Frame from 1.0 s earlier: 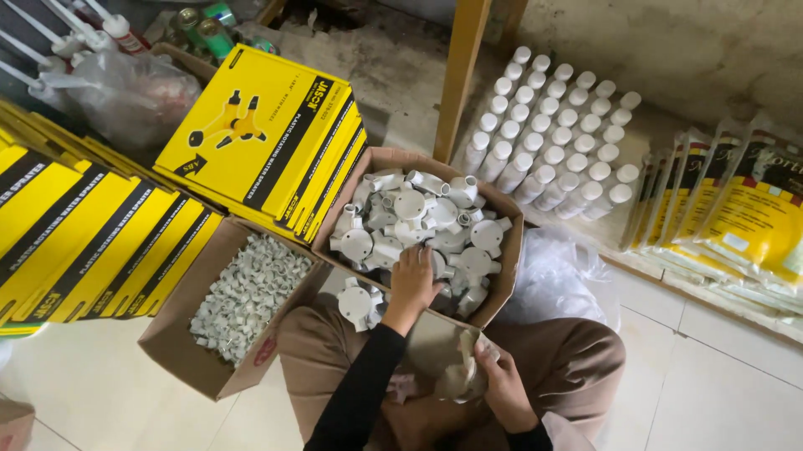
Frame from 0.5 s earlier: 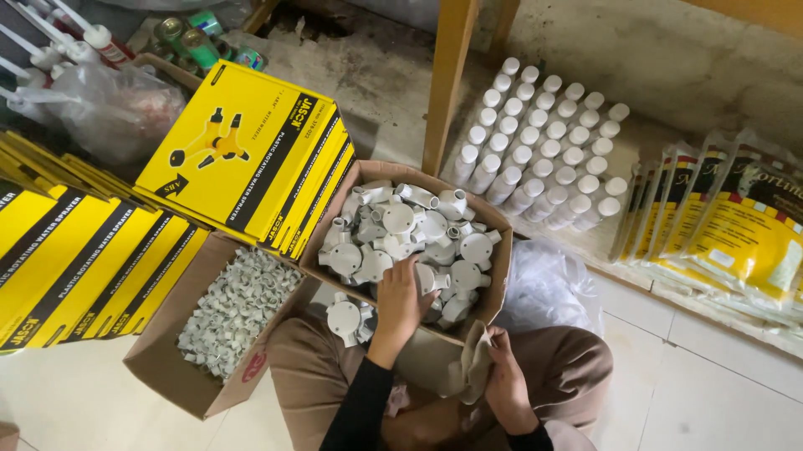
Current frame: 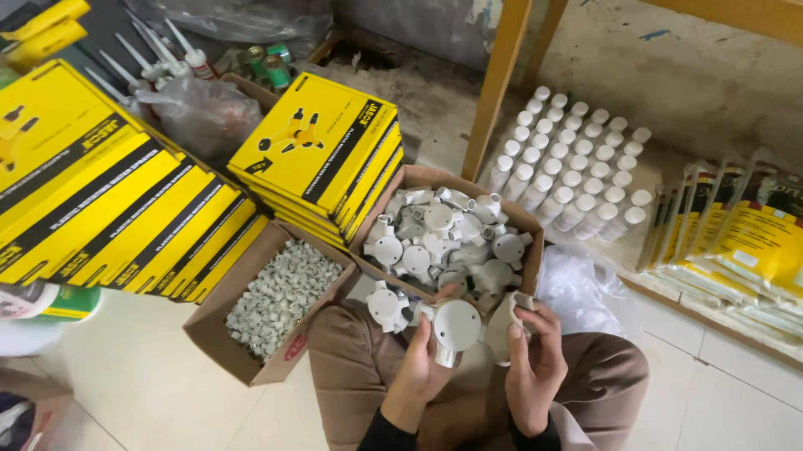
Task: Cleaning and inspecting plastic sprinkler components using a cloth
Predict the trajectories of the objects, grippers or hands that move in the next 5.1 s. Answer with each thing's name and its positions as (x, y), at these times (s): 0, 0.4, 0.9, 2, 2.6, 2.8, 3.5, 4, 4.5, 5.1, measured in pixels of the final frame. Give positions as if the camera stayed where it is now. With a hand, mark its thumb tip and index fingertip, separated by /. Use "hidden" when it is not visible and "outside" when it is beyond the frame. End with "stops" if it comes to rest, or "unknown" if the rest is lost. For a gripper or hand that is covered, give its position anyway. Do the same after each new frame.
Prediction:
white round plastic pipe fitting: (455, 327) (423, 328) (423, 368) (425, 343) (418, 330) (427, 335) (438, 349) (435, 340) (447, 361) (436, 349)
beige cleaning cloth: (503, 330) (464, 342) (444, 372) (441, 358) (438, 377) (455, 363) (442, 403) (434, 394) (462, 385) (440, 392)
left hand: (424, 313)/(453, 287) (379, 348)/(411, 299) (383, 383)/(414, 313) (399, 370)/(438, 331) (416, 352)/(410, 324) (438, 361)/(422, 326) (439, 363)/(438, 337) (439, 352)/(442, 326) (454, 374)/(447, 345) (435, 358)/(442, 330)
right hand: (515, 327)/(514, 313) (429, 384)/(406, 368) (443, 356)/(443, 349) (436, 355)/(435, 354) (442, 366)/(442, 360) (471, 345)/(471, 337) (447, 369)/(445, 357) (437, 363)/(434, 349) (481, 328)/(474, 327) (445, 365)/(441, 353)

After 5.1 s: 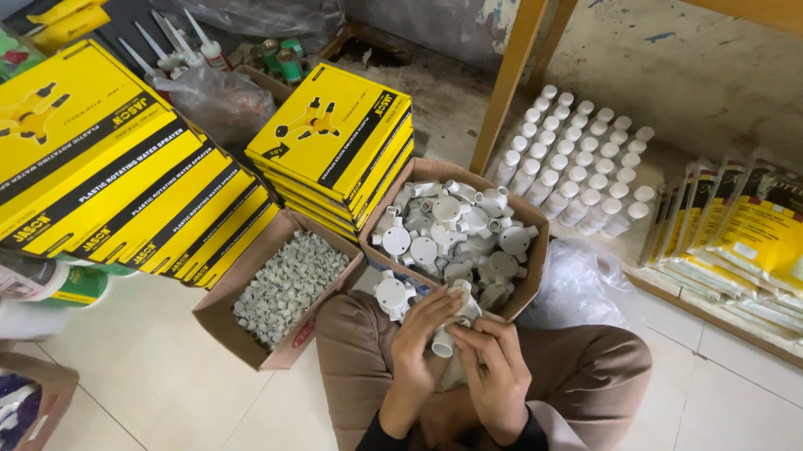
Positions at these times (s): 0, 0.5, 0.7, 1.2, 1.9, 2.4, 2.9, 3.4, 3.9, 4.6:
beige cleaning cloth: (457, 361) (472, 360) (469, 363) (454, 360) (455, 348) (453, 354) (459, 350) (463, 352) (480, 342) (471, 345)
left hand: (454, 326)/(461, 301) (461, 338)/(453, 317) (469, 348)/(451, 324) (412, 322)/(416, 275) (426, 339)/(434, 301) (428, 332)/(434, 292) (421, 330)/(429, 298) (411, 333)/(424, 306) (420, 335)/(434, 309) (415, 329)/(428, 304)
right hand: (462, 335)/(458, 324) (489, 313)/(482, 311) (489, 311)/(480, 310) (472, 339)/(469, 334) (455, 331)/(450, 319) (458, 338)/(458, 331) (460, 335)/(460, 328) (465, 333)/(466, 326) (476, 317)/(479, 312) (473, 319)/(479, 315)

